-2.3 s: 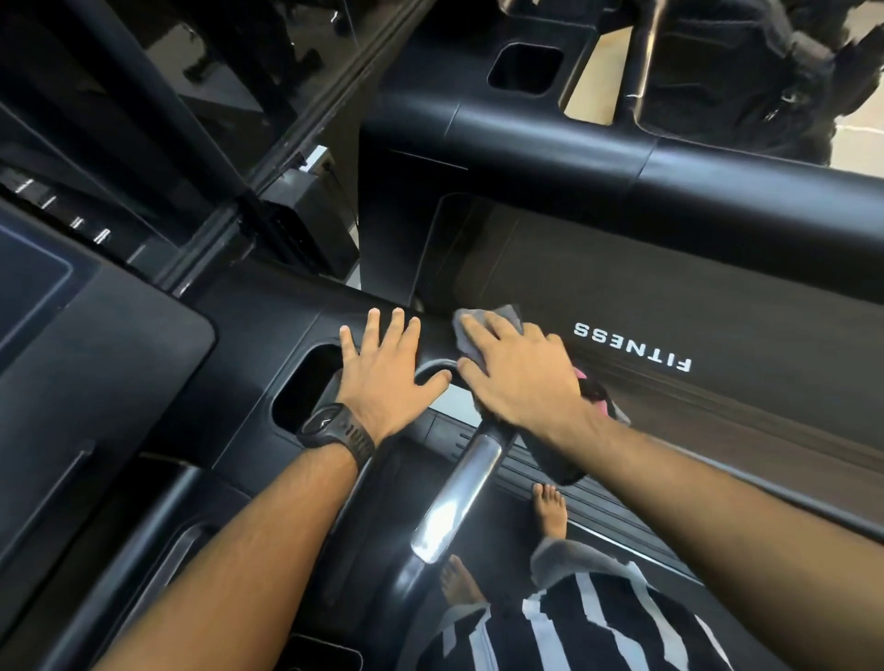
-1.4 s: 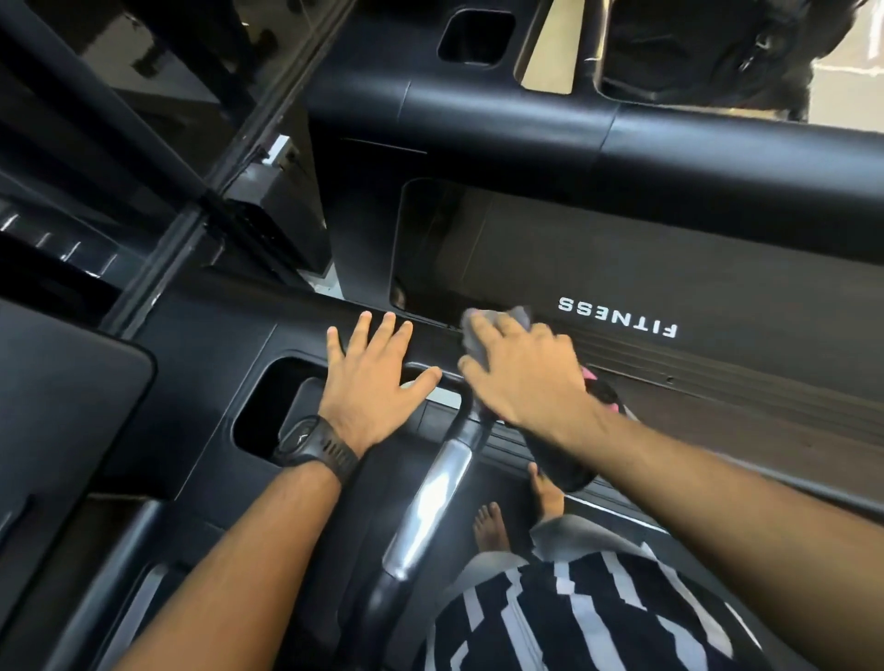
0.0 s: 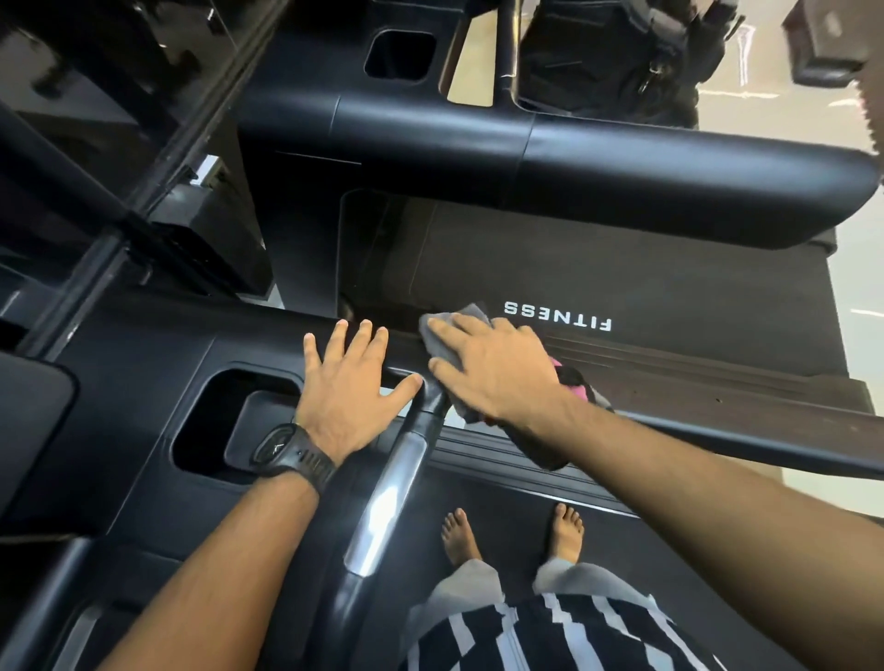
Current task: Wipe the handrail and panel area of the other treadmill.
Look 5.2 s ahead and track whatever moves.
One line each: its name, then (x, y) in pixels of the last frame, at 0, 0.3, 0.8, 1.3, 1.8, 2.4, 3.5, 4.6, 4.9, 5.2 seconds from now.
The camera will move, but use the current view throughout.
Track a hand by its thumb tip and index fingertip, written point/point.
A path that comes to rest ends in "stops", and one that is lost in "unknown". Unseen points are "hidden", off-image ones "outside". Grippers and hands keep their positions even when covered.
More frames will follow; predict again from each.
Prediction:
gray towel: (490, 371) (507, 373) (538, 388) (538, 377) (576, 395) (600, 399) (620, 391) (687, 424) (702, 423) (712, 423)
left hand: (417, 371)/(381, 323) (423, 375)/(389, 324) (434, 375)/(402, 325) (454, 376)/(420, 327) (467, 377)/(433, 329) (490, 380)/(455, 331) (552, 393)/(518, 341) (606, 399)/(553, 349) (620, 401)/(562, 351) (636, 405)/(574, 353)
right hand: (435, 359)/(436, 332) (458, 363)/(462, 339) (496, 330)/(502, 333) (499, 356)/(501, 339) (533, 348)/(542, 342) (558, 342)/(560, 343) (578, 376)/(571, 349) (633, 360)/(628, 344) (651, 362)/(639, 356) (665, 357)/(649, 353)

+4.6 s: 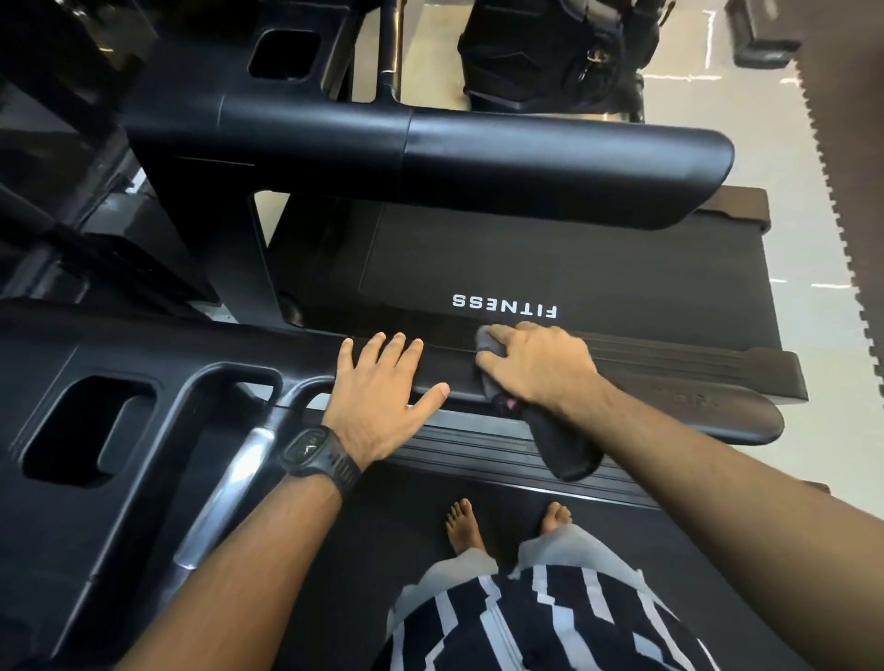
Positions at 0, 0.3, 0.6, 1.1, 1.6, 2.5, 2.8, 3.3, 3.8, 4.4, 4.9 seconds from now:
gray towel: (539, 401) (553, 399) (564, 399) (565, 391) (599, 411) (620, 417) (633, 419) (659, 417) (684, 422) (711, 429) (717, 415)
left hand: (445, 382)/(416, 337) (457, 383)/(424, 338) (471, 386)/(435, 340) (493, 391)/(454, 343) (510, 392)/(470, 345) (541, 400)/(497, 349) (555, 407)/(508, 351) (567, 411)/(524, 353) (582, 412)/(535, 355) (617, 417)/(571, 357) (652, 423)/(600, 360)
right hand: (483, 343)/(491, 328) (501, 344)/(502, 339) (514, 339)/(512, 336) (518, 376)/(515, 348) (551, 344)/(552, 340) (577, 360)/(572, 344) (591, 370)/(579, 344) (612, 388)/(606, 357) (644, 357)/(634, 353) (671, 358)/(663, 355) (681, 384)/(677, 367)

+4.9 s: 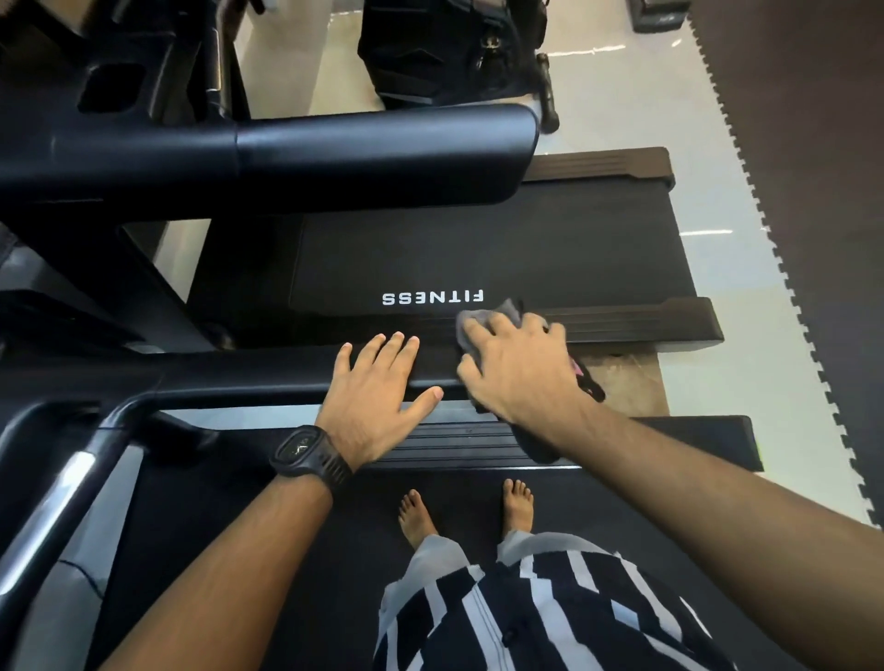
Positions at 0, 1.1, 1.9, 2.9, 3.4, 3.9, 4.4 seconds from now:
gray towel: (518, 367) (501, 408) (462, 403) (403, 402) (365, 405) (361, 400) (343, 398)
left hand: (438, 384)/(412, 334) (470, 390)/(491, 346) (473, 386)/(498, 357) (445, 378)/(472, 359) (415, 385)/(442, 367) (383, 384)/(414, 368) (356, 384)/(388, 368)
right hand: (475, 343)/(486, 329) (530, 397)/(588, 395) (505, 390)/(551, 409) (441, 396)/(494, 413) (401, 396)/(458, 408) (403, 395)/(449, 414) (390, 396)/(438, 413)

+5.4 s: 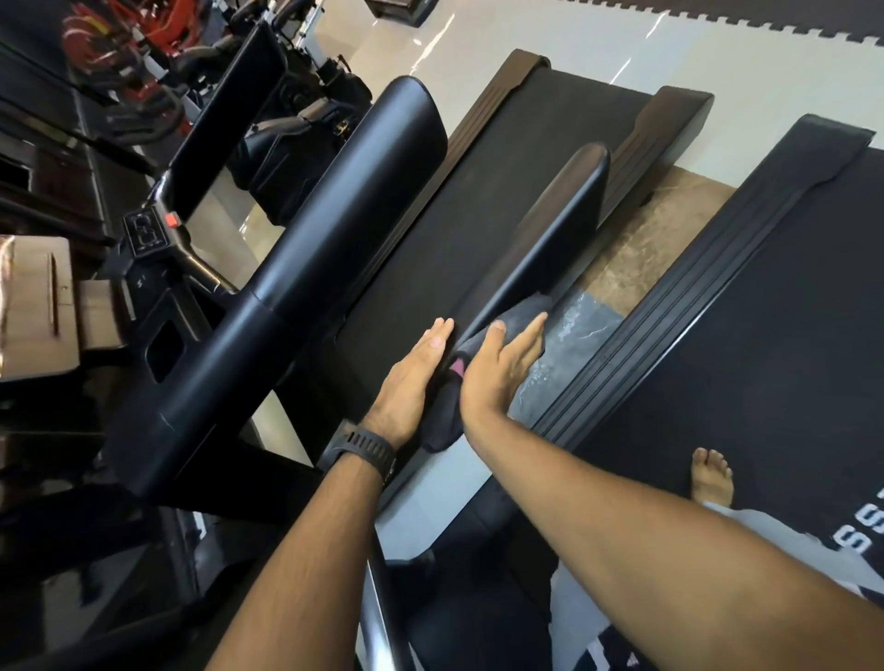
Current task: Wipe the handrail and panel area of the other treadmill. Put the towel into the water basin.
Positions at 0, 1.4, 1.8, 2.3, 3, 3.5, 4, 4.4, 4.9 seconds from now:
gray towel: (472, 362) (415, 424) (427, 422) (403, 445) (415, 452) (395, 467) (406, 443) (492, 252) outside
left hand: (444, 339)/(455, 323) (405, 388)/(418, 364) (401, 398)/(412, 372) (390, 414)/(400, 385) (371, 432)/(384, 402) (389, 470)/(381, 439) (393, 423)/(390, 419) (464, 210)/(466, 212) outside
right hand: (488, 335)/(530, 325) (436, 393)/(483, 376) (446, 396)/(486, 388) (418, 417)/(467, 399) (425, 432)/(444, 420) (409, 453)/(434, 427) (391, 409)/(444, 356) (493, 187)/(518, 168) outside

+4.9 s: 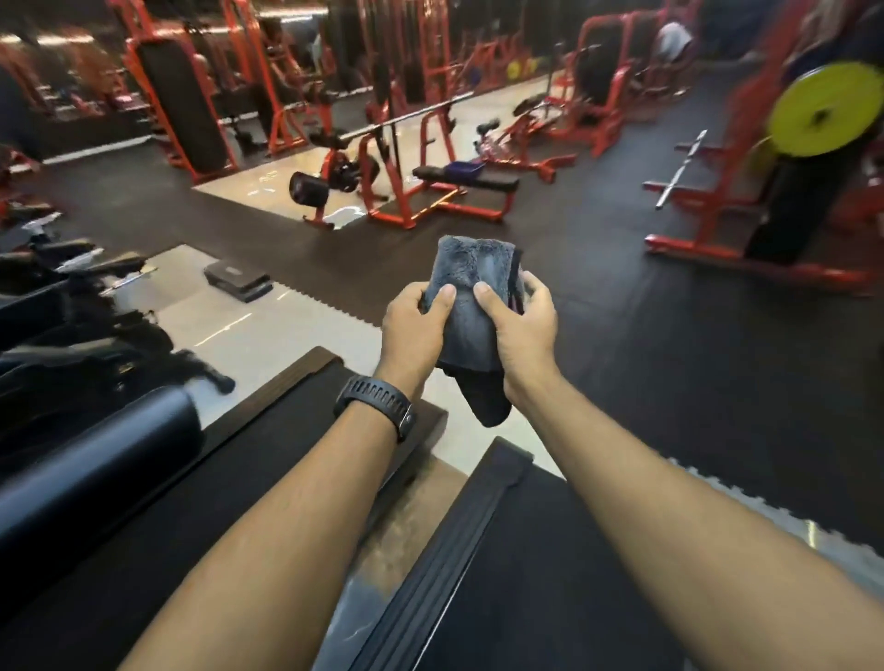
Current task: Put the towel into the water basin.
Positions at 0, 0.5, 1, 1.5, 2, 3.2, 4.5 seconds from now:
gray towel: (474, 321) (640, 227) (731, 156) (723, 190) (661, 179) (531, 128) (488, 116)
left hand: (446, 288)/(452, 300) (631, 182)/(630, 194) (726, 119)/(724, 132) (718, 161)/(714, 172) (653, 159)/(653, 166) (524, 115)/(526, 120) (481, 107)/(482, 110)
right hand: (477, 286)/(505, 275) (659, 188)/(668, 187) (753, 119)/(762, 127) (736, 163)/(741, 168) (668, 159)/(670, 164) (531, 114)/(532, 116) (486, 105)/(488, 107)

